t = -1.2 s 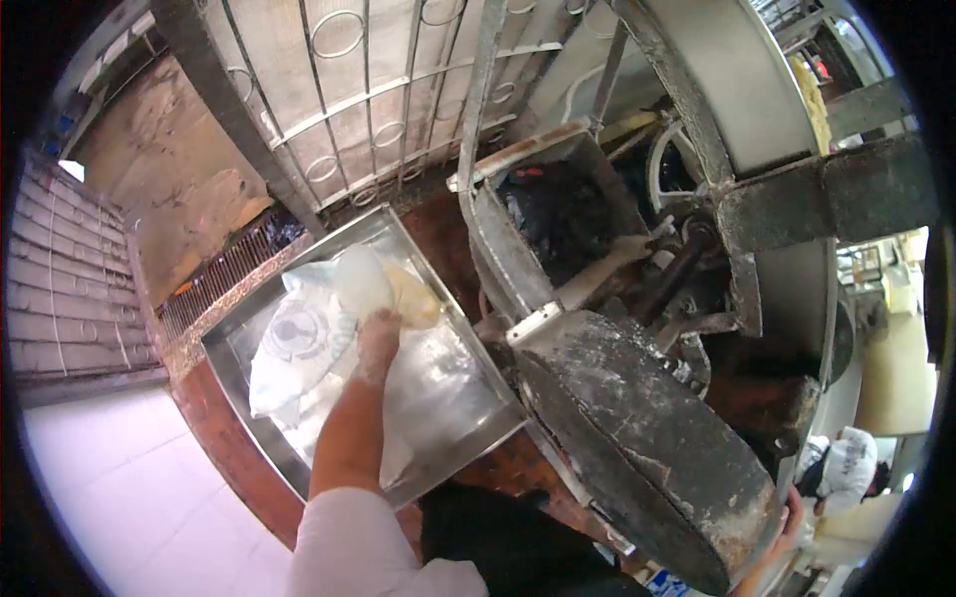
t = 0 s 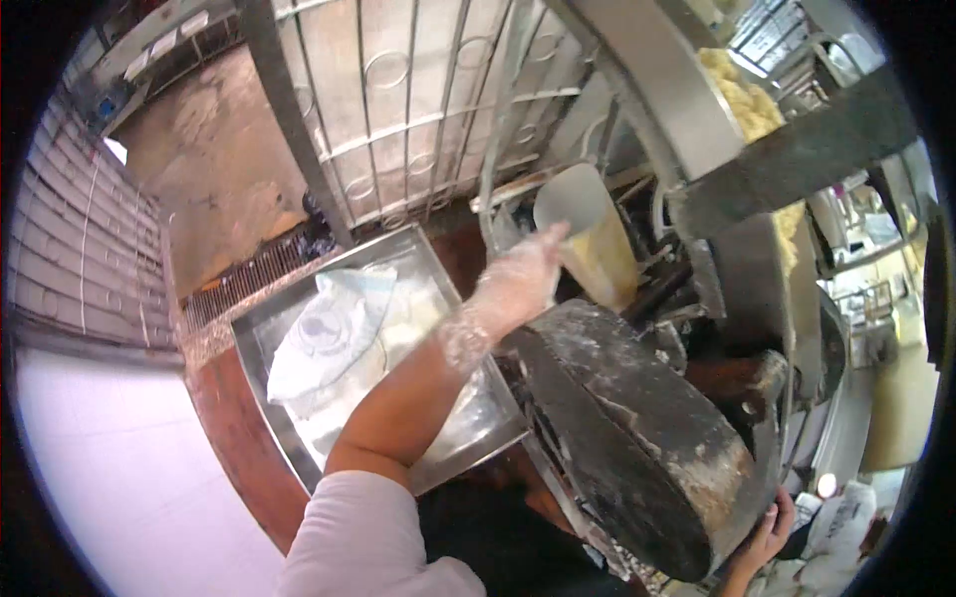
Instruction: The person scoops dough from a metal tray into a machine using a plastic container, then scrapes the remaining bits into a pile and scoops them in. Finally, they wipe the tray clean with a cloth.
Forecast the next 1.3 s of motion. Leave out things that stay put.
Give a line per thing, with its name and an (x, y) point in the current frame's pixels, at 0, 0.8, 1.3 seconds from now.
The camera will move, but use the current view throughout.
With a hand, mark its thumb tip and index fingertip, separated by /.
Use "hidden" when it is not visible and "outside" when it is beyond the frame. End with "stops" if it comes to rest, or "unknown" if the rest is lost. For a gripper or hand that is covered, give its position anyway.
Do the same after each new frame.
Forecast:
translucent plastic container: (587, 234) (607, 229) (607, 229)
white printed sack cloth: (330, 331) (355, 332) (456, 250)
left hand: (555, 252)/(556, 222) (366, 368)/(344, 351) (449, 306)/(435, 277)

